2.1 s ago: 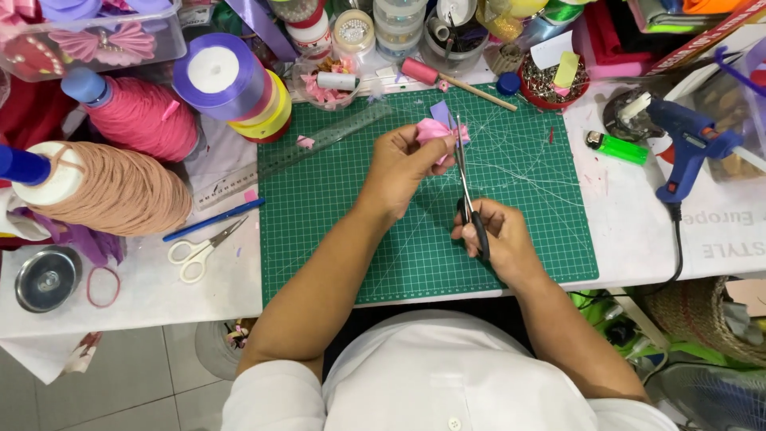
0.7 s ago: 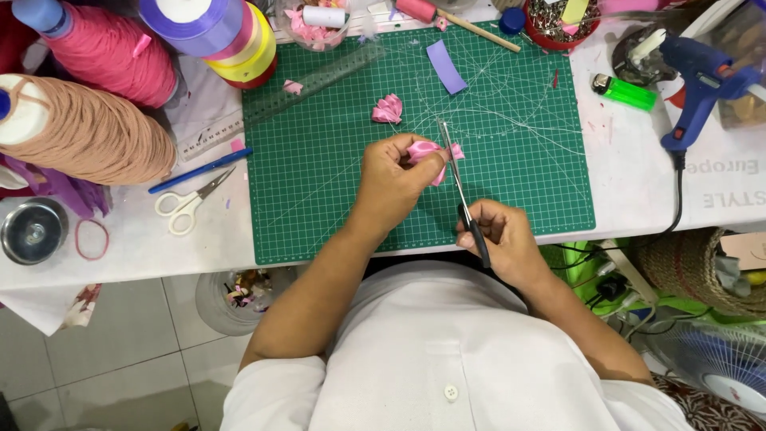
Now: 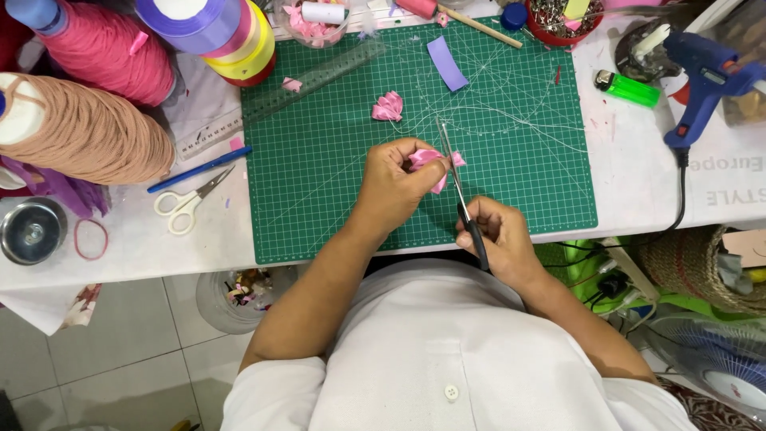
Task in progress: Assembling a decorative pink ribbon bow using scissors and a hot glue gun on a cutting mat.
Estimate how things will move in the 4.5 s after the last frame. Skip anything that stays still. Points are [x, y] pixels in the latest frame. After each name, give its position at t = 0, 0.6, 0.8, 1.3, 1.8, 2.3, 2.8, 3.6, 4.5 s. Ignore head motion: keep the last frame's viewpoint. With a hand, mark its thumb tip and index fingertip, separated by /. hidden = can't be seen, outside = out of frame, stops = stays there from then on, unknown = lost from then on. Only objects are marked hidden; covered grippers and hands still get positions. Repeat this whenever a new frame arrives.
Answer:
black-handled scissors: [462, 204] [462, 204] [461, 205] [459, 204] [512, 188] [531, 182] stops
folded pink ribbon bow half: [429, 164] [427, 162] [430, 169] [422, 159] [378, 140] [368, 145] [357, 145] stops
left hand: [446, 167]/[449, 168] [444, 164]/[447, 166] [446, 171]/[450, 172] [439, 164]/[447, 159] [391, 130]/[393, 125] [386, 156]/[385, 143] [375, 143]/[362, 124] [373, 201]/[401, 187] [221, 286]/[220, 309]
right hand: [452, 234]/[458, 228] [450, 235]/[461, 233] [447, 237]/[455, 230] [449, 234]/[464, 242] [536, 222]/[538, 192] [501, 154]/[484, 145] [445, 172]/[433, 145] [423, 191]/[414, 188] [400, 228]/[386, 216]

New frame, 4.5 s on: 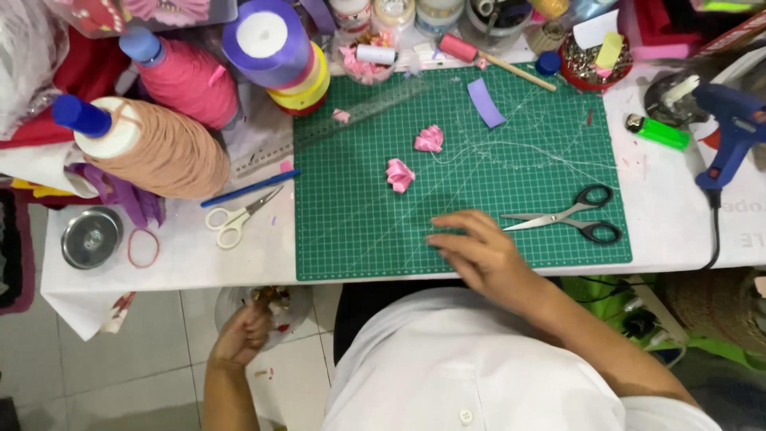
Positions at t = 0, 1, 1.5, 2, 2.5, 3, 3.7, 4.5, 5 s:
crumpled pink ribbon scrap: [341, 116] [341, 116] [341, 116] [341, 116] [341, 116] [346, 111] [343, 113] [350, 86] [355, 168]
left hand: [251, 297]/[248, 319] [248, 214]/[238, 211] [258, 185]/[263, 182] [289, 160]/[282, 157] [335, 133]/[332, 133] [343, 109]/[340, 115] [344, 113]/[337, 111] [355, 91]/[362, 94] [354, 176]/[356, 173]
right hand: [441, 249]/[429, 237] [464, 232]/[457, 226] [463, 233]/[458, 225] [464, 234]/[458, 226] [464, 234]/[458, 228] [463, 236]/[458, 231] [474, 169]/[463, 154] [442, 30]/[438, 28] [376, 192]/[365, 181]

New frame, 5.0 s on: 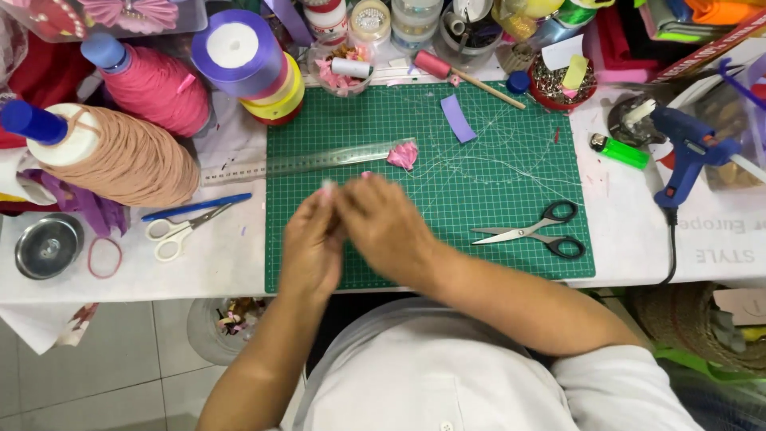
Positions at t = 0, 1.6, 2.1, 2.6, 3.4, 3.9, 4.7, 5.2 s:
folded pink ribbon bow half: [367, 177] [367, 177] [367, 177] [367, 177] [367, 177] [367, 177] [368, 165] [419, 103]
folded pink ribbon bow half: [402, 154] [402, 154] [402, 154] [402, 154] [402, 154] [402, 154] [420, 151] [463, 104]
left hand: [326, 194]/[329, 191] [204, 330]/[191, 318] [32, 355]/outside [336, 248]/[346, 219] [197, 331]/[198, 321] [45, 366]/outside [381, 177]/[372, 165] [433, 105]/[432, 88]
right hand: [346, 211]/[336, 200] [414, 89]/[414, 66] [412, 76]/[410, 80] [356, 222]/[347, 229] [421, 176]/[416, 165] [472, 123]/[466, 116] [416, 158]/[410, 145] [469, 106]/[462, 96]

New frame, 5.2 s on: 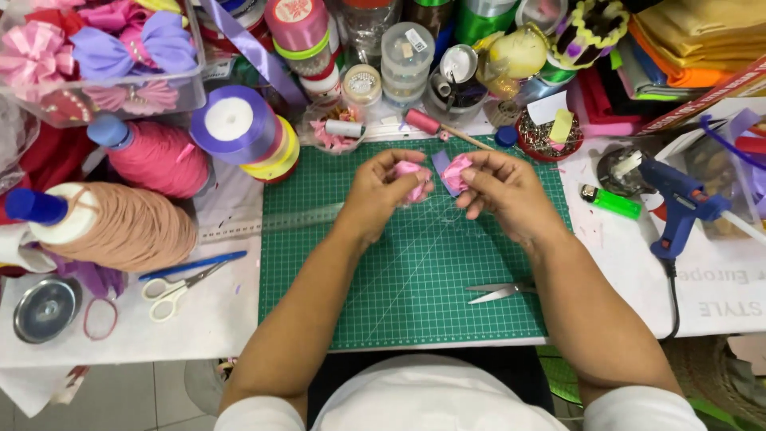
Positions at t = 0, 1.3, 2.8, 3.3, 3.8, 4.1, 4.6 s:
folded pink ribbon bow half: [456, 174] [451, 183] [449, 191] stops
left hand: [427, 175]/[426, 157] [423, 188]/[424, 166] [432, 201]/[413, 160] stops
right hand: [463, 174]/[456, 163] [455, 184]/[462, 159] [442, 197]/[451, 164] [443, 199]/[450, 164] [442, 199]/[450, 166] [441, 199]/[448, 167] [440, 199]/[437, 176]

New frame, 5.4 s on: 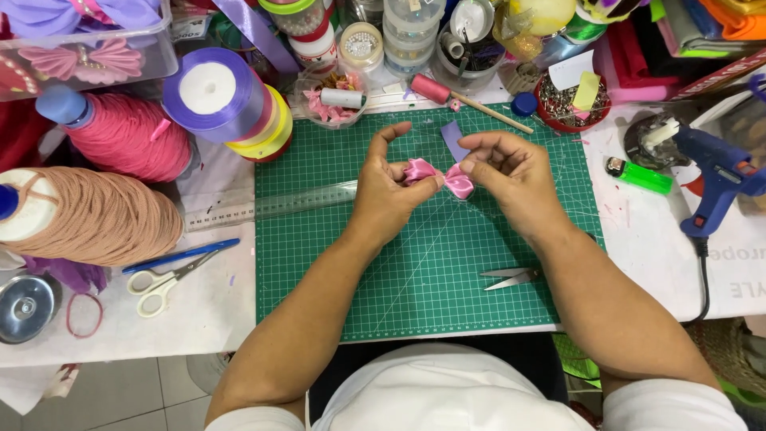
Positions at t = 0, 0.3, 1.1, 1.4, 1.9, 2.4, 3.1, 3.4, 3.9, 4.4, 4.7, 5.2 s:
folded pink ribbon bow half: [421, 174] [418, 171] [406, 159] [401, 160] [409, 164] [407, 162] [423, 172] [422, 172] [423, 171] [425, 169] stops
folded pink ribbon bow half: [458, 181] [455, 177] [450, 148] [438, 145] [447, 154] [459, 175] [450, 201] stops
left hand: [439, 183]/[409, 131] [435, 182]/[405, 130] [431, 162]/[380, 118] [420, 157]/[384, 136] [429, 163]/[397, 136] [427, 159]/[396, 128] [442, 178]/[414, 130] [439, 177]/[413, 131] [441, 177]/[413, 130] [440, 180]/[409, 130] [430, 172]/[402, 123] [431, 170]/[430, 151]
right hand: [459, 164]/[459, 141] [461, 163]/[461, 135] [486, 159]/[484, 131] [470, 150]/[458, 147] [460, 160]/[458, 142] [455, 179]/[450, 152] [445, 177]/[443, 172] [445, 175]/[440, 175] [446, 172]/[442, 172] [447, 171]/[444, 172] [522, 157]/[529, 131] [686, 216]/[713, 205]

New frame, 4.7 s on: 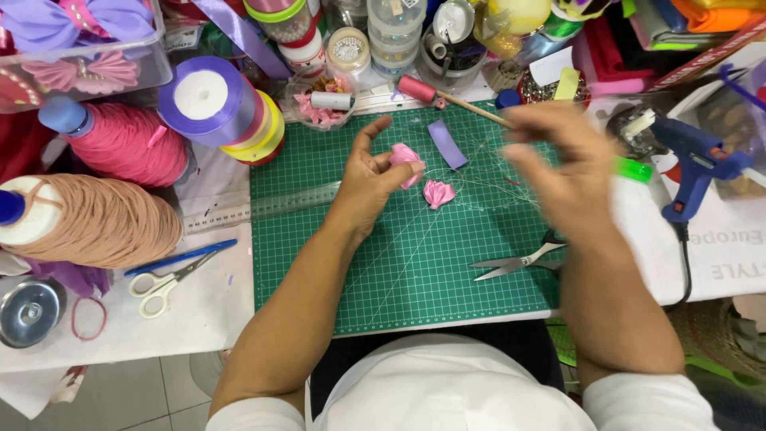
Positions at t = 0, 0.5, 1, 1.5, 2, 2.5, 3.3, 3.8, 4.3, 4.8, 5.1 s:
folded pink ribbon bow half: [406, 162] [409, 161] [415, 168] [420, 170] stops
blue hot glue gun: [694, 154] [693, 154] [738, 174] [530, 217] stops
left hand: [419, 167]/[390, 121] [419, 164]/[417, 147] [427, 173]/[424, 139] [432, 180]/[423, 129] stops
right hand: [503, 148]/[508, 123] [669, 202]/[695, 190] [702, 202]/[699, 198] [510, 231]/[496, 241] [509, 234]/[495, 245] stops

